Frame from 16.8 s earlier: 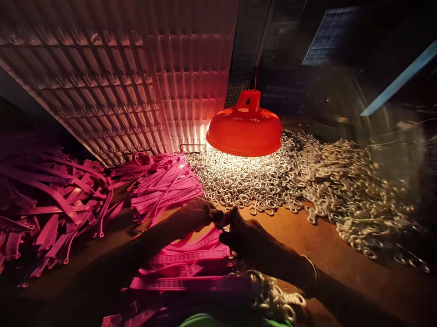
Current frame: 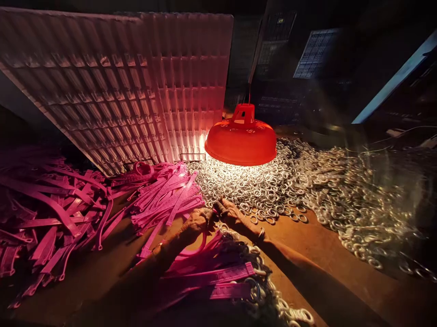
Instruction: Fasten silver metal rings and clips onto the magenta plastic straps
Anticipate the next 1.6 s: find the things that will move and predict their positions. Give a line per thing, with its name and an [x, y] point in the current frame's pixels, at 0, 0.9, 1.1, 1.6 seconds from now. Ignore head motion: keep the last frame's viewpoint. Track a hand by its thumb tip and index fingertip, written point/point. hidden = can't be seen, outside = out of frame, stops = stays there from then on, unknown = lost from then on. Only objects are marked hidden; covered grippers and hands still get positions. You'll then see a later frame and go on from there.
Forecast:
magenta plastic strap: [201, 245] [225, 304] [221, 296] [224, 284]
silver metal ring: [216, 208] hidden hidden [238, 263]
left hand: [215, 218]/[212, 221] [249, 282]/[243, 298] [242, 273]/[235, 289] [237, 261]/[234, 284]
right hand: [214, 203]/[219, 212] [229, 293]/[230, 282] [235, 296]/[230, 280] [233, 276]/[229, 261]

